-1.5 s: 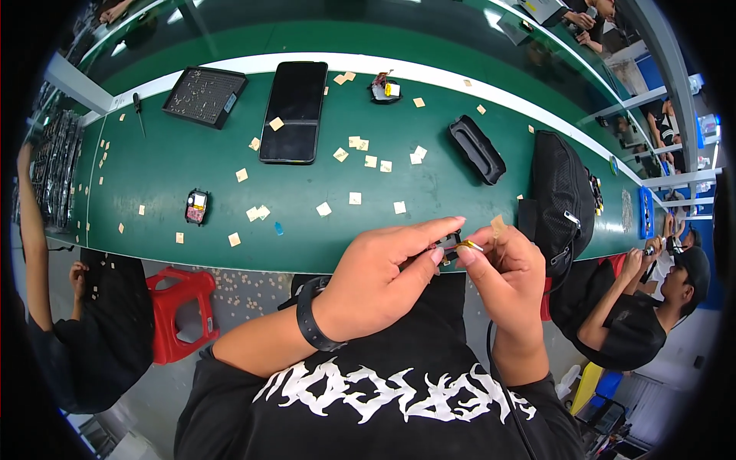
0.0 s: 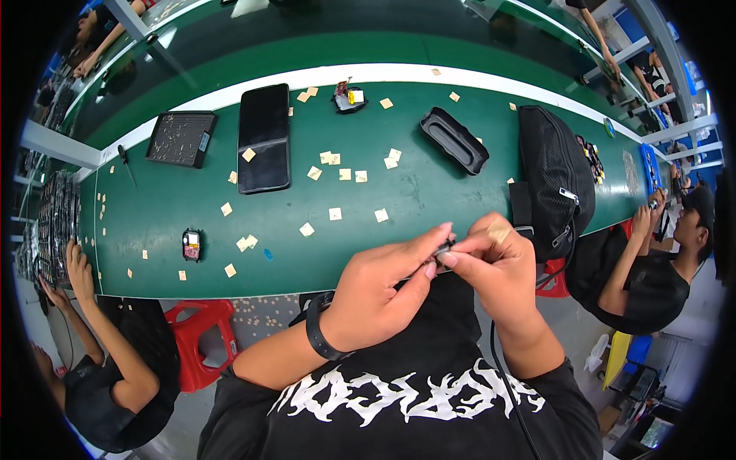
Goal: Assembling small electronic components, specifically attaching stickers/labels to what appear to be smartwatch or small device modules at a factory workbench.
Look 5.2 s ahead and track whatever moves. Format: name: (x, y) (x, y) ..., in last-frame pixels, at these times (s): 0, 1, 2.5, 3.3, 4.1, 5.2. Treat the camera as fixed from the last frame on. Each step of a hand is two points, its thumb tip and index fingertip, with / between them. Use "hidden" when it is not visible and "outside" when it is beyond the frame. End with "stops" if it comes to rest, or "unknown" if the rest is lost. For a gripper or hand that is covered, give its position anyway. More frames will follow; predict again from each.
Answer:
small black smartwatch module: (443, 250) (417, 258) (160, 221) stops
small black smartwatch module: hidden hidden hidden (578, 183) (600, 198) (433, 246)
left hand: (428, 271)/(449, 226) (415, 273)/(428, 221) (247, 281)/(247, 274) (375, 259)/(366, 253) (386, 296)/(371, 298) (433, 258)/(432, 235)
right hand: (447, 259)/(454, 244) (430, 298)/(438, 239) (599, 219)/(598, 217) (578, 188)/(584, 183) (595, 203)/(600, 200) (482, 264)/(475, 263)

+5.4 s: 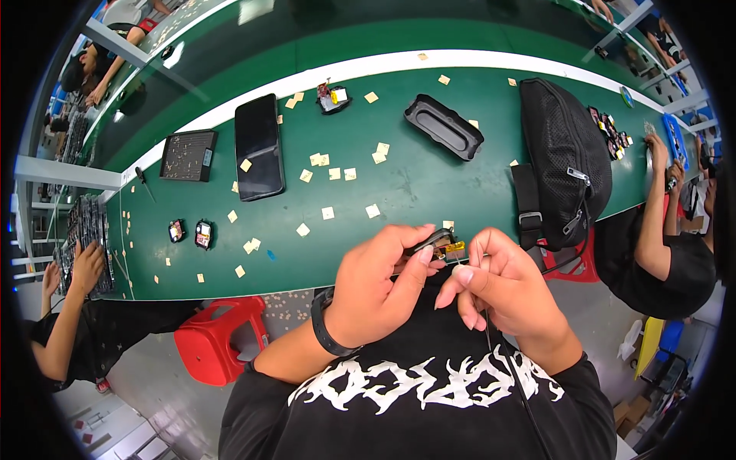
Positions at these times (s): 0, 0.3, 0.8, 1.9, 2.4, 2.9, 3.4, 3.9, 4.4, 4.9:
small black smartwatch module: (438, 245) (447, 247) (436, 247) (433, 255) (427, 251) (420, 251) (431, 256) (435, 263) (298, 247) (197, 229)
left hand: (424, 256)/(427, 233) (430, 260)/(436, 241) (420, 251)/(427, 232) (433, 257)/(438, 238) (432, 254)/(427, 244) (429, 251)/(424, 243) (434, 266)/(434, 255) (439, 272)/(441, 252) (295, 257)/(286, 240) (206, 249)/(198, 236)
right hand: (463, 264)/(473, 262) (459, 256)/(476, 256) (473, 263)/(489, 260) (462, 287)/(472, 251) (461, 267)/(457, 250) (452, 257)/(453, 247) (453, 258)/(460, 254) (449, 281)/(455, 249) (599, 199)/(606, 182) (606, 165)/(607, 159)

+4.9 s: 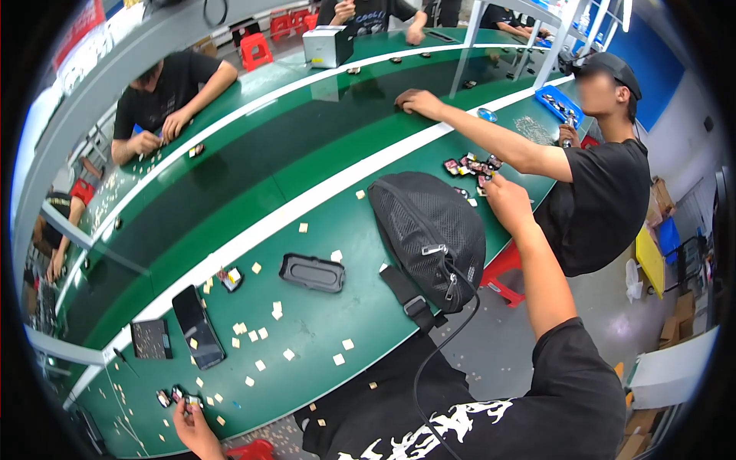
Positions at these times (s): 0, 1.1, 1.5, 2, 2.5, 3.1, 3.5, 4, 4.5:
small black smartwatch module: (485, 181) (320, 345) (318, 346) (321, 349) (332, 346) (342, 347) (336, 352) (344, 358) (350, 360)
thin metal tweezers: hidden hidden (396, 373) (401, 365) (383, 365) (393, 372) hidden hidden hidden
left hand: (192, 409)/(183, 400) (334, 353)/(321, 318) (331, 356)/(316, 321) (330, 362)/(317, 320) (337, 360)/(329, 324) (343, 358)/(338, 329) (342, 359)/(339, 329) (350, 361)/(350, 338) (357, 371)/(358, 341)
right hand: (488, 195)/(486, 189) (381, 336)/(379, 347) (366, 342)/(364, 357) (373, 340)/(381, 353) (367, 354)/(370, 348) (368, 351)/(379, 341) (377, 360)/(377, 344) (370, 358)/(368, 347) (370, 358)/(372, 349)

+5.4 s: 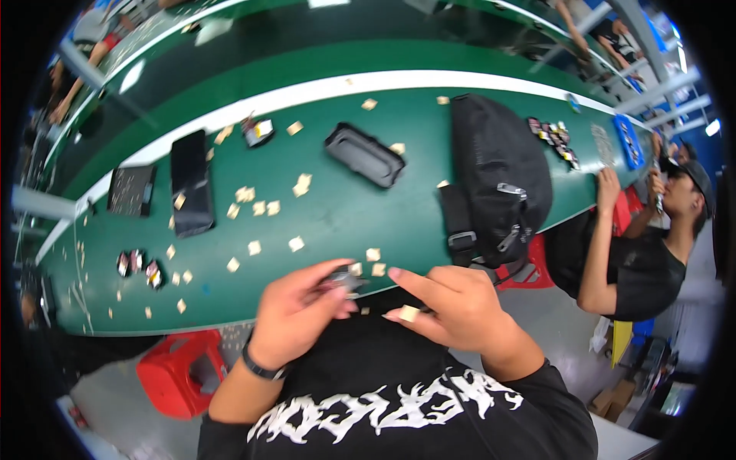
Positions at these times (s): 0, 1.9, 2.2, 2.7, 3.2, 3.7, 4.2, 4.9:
small black smartwatch module: (342, 281) (179, 285) (169, 282) (154, 276) stops
small black smartwatch module: hidden hidden hidden hidden (272, 332) (264, 309) (262, 290) (272, 293)
left hand: (336, 291)/(341, 259) (179, 291)/(174, 272) (175, 280)/(157, 263) (199, 299)/(174, 263) (262, 339)/(284, 312) (261, 319)/(269, 294) (265, 299)/(263, 278) (269, 308)/(269, 289)
right hand: (403, 311)/(400, 276) (553, 119)/(549, 111) (553, 110)/(550, 105) (584, 131)/(583, 113) (537, 297)/(534, 270) (411, 346)/(419, 367) (356, 305)/(340, 307) (291, 318)/(305, 316)

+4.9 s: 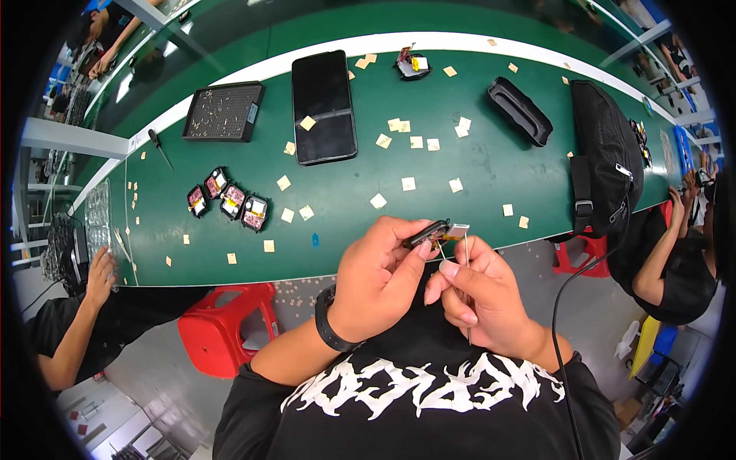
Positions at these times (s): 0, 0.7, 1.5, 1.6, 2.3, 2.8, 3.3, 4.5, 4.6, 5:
small black smartwatch module: (429, 235) (445, 252) (457, 262) (456, 262) (455, 254) (459, 262) (461, 268) (473, 292) (473, 293) (477, 301)
thin metal tweezers: (467, 282) hidden hidden hidden hidden hidden hidden (522, 321) (518, 323) (503, 315)
left hand: (423, 251)/(425, 230) (439, 262)/(440, 241) (455, 276)/(456, 261) (454, 275)/(453, 258) (452, 267)/(453, 250) (456, 273)/(460, 256) (456, 270)/(461, 256) (448, 305)/(482, 270) (448, 308)/(482, 272) (443, 318)/(478, 282)
right hand: (451, 263)/(462, 261) (473, 264)/(481, 234) (473, 261)/(477, 258) (471, 265)/(477, 262) (467, 261)/(469, 260) (471, 256)/(485, 250) (477, 269)/(486, 262) (492, 331)/(522, 310) (491, 337)/(519, 309) (518, 319)/(522, 305)

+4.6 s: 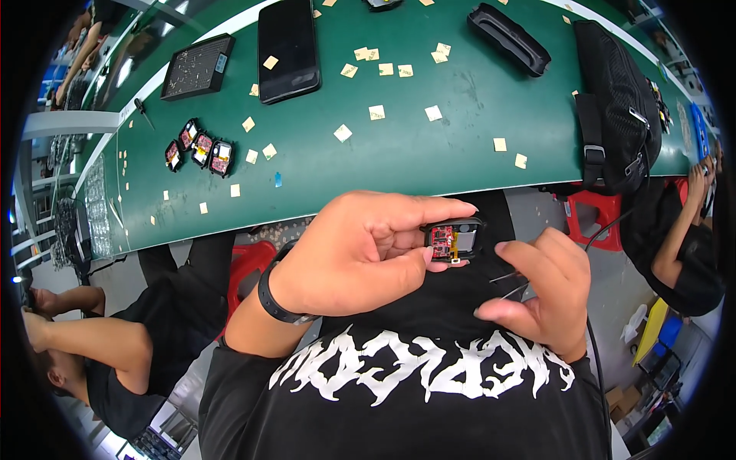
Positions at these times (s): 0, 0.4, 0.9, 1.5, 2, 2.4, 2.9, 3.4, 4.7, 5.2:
small black smartwatch module: (453, 239) (460, 252) (463, 257) (461, 254) (452, 226) (479, 219) (487, 227) (432, 191) (206, 161) (206, 161)
small black smartwatch module: hidden hidden hidden hidden hidden hidden hidden hidden (650, 95) (616, 117)
thin metal tweezers: (513, 284) (493, 270) (477, 283) (467, 289) (487, 274) (474, 271) (478, 268) (489, 267) (651, 109) (633, 178)
left hand: (420, 256)/(465, 213) (414, 268)/(459, 225) (425, 267)/(464, 223) (416, 272)/(459, 232) (431, 249)/(446, 211) (428, 252)/(462, 203) (411, 258)/(465, 219) (402, 216)/(419, 177) (341, 161)/(337, 140) (621, 136)/(609, 104)
right hand: (479, 298)/(514, 265) (513, 279)/(516, 258) (497, 294)/(496, 272) (489, 291)/(494, 287) (503, 279)/(511, 264) (495, 277)/(499, 261) (499, 276)/(502, 267) (501, 270)/(504, 253) (652, 116)/(655, 112) (628, 166)/(641, 144)

